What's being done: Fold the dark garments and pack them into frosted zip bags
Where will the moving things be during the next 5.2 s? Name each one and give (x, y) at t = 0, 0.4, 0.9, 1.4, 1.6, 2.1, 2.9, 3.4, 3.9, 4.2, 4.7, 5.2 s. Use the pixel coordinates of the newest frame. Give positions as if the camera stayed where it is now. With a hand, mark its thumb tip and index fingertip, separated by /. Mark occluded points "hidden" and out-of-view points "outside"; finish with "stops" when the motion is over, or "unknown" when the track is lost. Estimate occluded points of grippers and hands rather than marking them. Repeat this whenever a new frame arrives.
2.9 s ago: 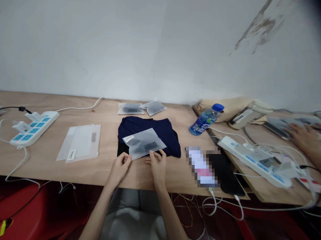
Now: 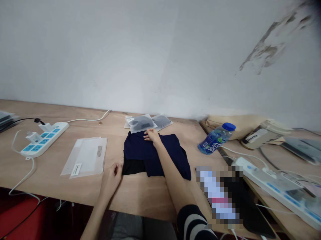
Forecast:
navy blue garment: (153, 153) (155, 153) (154, 153) (154, 153) (154, 153) (157, 155) (154, 163) (155, 163) (147, 163) (141, 161) (145, 163) (141, 159)
left hand: (120, 165)/(122, 170) (130, 137)/(130, 136) (136, 128)/(133, 131) (136, 126)/(136, 131) (137, 131)/(136, 131) (132, 137)/(132, 137) (146, 158)/(146, 147) (145, 152)/(146, 150) (139, 152)/(135, 144) (129, 149)/(127, 143) (133, 156)/(134, 153) unknown
right hand: (144, 128)/(145, 129) (174, 138)/(170, 134) (171, 139)/(170, 136) (171, 139)/(170, 137) (172, 139)/(171, 137) (184, 147)/(181, 147) (167, 158)/(163, 151) (175, 154)/(174, 152) (159, 148)/(159, 149) (158, 159)/(158, 159) (156, 158)/(158, 158) (133, 170)/(131, 165)

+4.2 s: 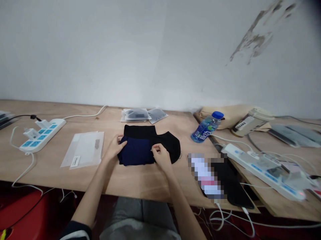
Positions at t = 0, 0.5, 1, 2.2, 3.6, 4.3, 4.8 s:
navy blue garment: (137, 151) (141, 152) (137, 149) (140, 154) (150, 157) (148, 154) (148, 143)
frosted zip bag with white label: (87, 149) (87, 149) (87, 149) (99, 141) (144, 140) (147, 141) (147, 141)
left hand: (126, 141)/(124, 135) (129, 146)/(130, 143) unknown
right hand: (153, 148)/(153, 148) (151, 147)/(153, 147) (129, 159)/(127, 154) (140, 153)/(142, 151) (156, 148)/(154, 148) (153, 157)/(146, 152) (145, 151)/(142, 146)

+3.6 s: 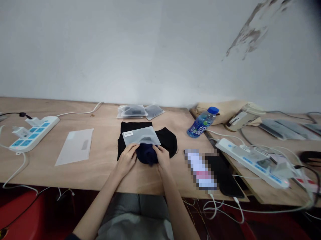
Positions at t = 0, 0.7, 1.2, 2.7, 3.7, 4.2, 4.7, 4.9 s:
navy blue garment: (147, 153) (145, 150) (146, 139) hidden hidden hidden hidden hidden
black garment: (161, 139) (161, 139) (161, 139) (161, 139) (161, 139) (161, 139) (145, 140) (146, 141)
frosted zip bag with white label: (141, 137) (144, 137) (144, 138) (141, 140) (141, 142) (107, 129) (102, 130) (102, 130)
left hand: (135, 152)/(141, 144) (137, 148)/(143, 142) (136, 149)/(144, 142) (125, 149)/(126, 154) (121, 152)/(124, 156) (121, 152)/(124, 156) (123, 158)/(123, 154) (121, 162)/(123, 159)
right hand: (153, 144)/(151, 144) (150, 153)/(143, 148) (142, 147)/(139, 142) (132, 152)/(131, 154) (156, 141)/(159, 146) (125, 119)/(125, 121) (156, 143)/(153, 141) (167, 157)/(164, 153)

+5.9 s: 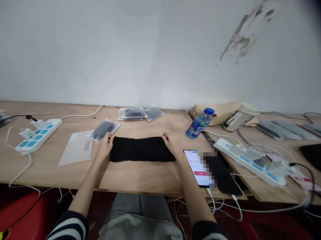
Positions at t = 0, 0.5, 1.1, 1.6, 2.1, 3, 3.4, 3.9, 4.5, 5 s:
black garment: (141, 149) (143, 150) (142, 152) (131, 154) (124, 154) (134, 152) (135, 155) (133, 155) (133, 156) (149, 163)
frosted zip bag: (77, 147) (77, 147) (77, 147) (77, 147) (77, 147) (77, 147) (77, 147) (76, 145) (73, 153) (106, 145)
left hand: (114, 136)/(114, 136) (129, 152)/(126, 141) (115, 148)/(117, 144) (112, 147)/(114, 144) (108, 148)/(113, 145) (123, 152)/(124, 150) (128, 143)/(128, 145) (92, 147)/(84, 147) (83, 158)/(81, 159) (93, 159)/(92, 156)
right hand: (164, 136)/(163, 137) (159, 151)/(156, 144) (172, 149)/(174, 151) (147, 142)/(146, 142) (134, 152)/(134, 150) (129, 164)/(128, 157) (131, 176)/(127, 164) (138, 155)/(142, 150) (138, 158)/(139, 158) (156, 161)/(154, 160)

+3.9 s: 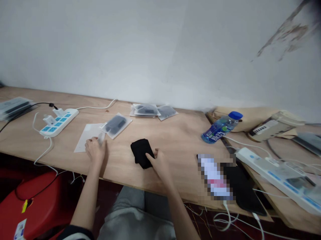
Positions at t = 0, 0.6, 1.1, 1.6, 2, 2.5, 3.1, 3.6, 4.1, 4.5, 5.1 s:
black garment: (142, 153) (143, 154) (159, 163) (166, 167) (159, 158) (161, 152) (159, 150) (156, 147) (155, 142) hidden hidden
frosted zip bag: (90, 136) (87, 143) (119, 140) (154, 139) (154, 140) (152, 140) (154, 141) (155, 141) (154, 143) stops
left hand: (104, 140)/(97, 139) (95, 149)/(93, 150) (105, 151)/(105, 148) (144, 147)/(153, 140) (144, 153)/(154, 144) (148, 157)/(156, 142) (148, 159)/(157, 142) (144, 157)/(155, 140) (147, 157)/(160, 143) (143, 155)/(156, 141) (144, 156)/(155, 143)
right hand: (148, 153)/(153, 149) (148, 156)/(149, 156) (168, 162)/(164, 160) (173, 163)/(166, 159) (164, 152)/(160, 150) (167, 149)/(166, 146) (158, 152)/(161, 143) (160, 155)/(155, 150) (154, 151)/(151, 143) (151, 151)/(148, 146) (151, 155)/(146, 147)

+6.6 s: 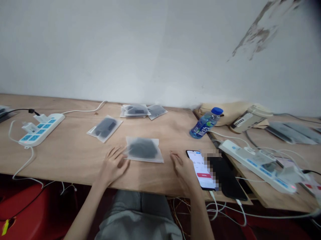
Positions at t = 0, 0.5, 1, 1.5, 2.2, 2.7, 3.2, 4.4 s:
frosted zip bag: (143, 149) (143, 148) (143, 145) (142, 130) (142, 125) stops
left hand: (127, 159)/(130, 155) (142, 149)/(145, 139) (142, 146)/(143, 137) (142, 129)/(142, 123) (141, 126)/(141, 117) (140, 126)/(140, 125) (139, 126)/(139, 126) (139, 127)/(138, 128)
right hand: (173, 155)/(170, 153) (145, 149)/(144, 141) (144, 146)/(145, 138) (145, 128)/(144, 124) (143, 126)/(143, 120) (149, 127)/(148, 126) (149, 126)/(148, 127) unknown

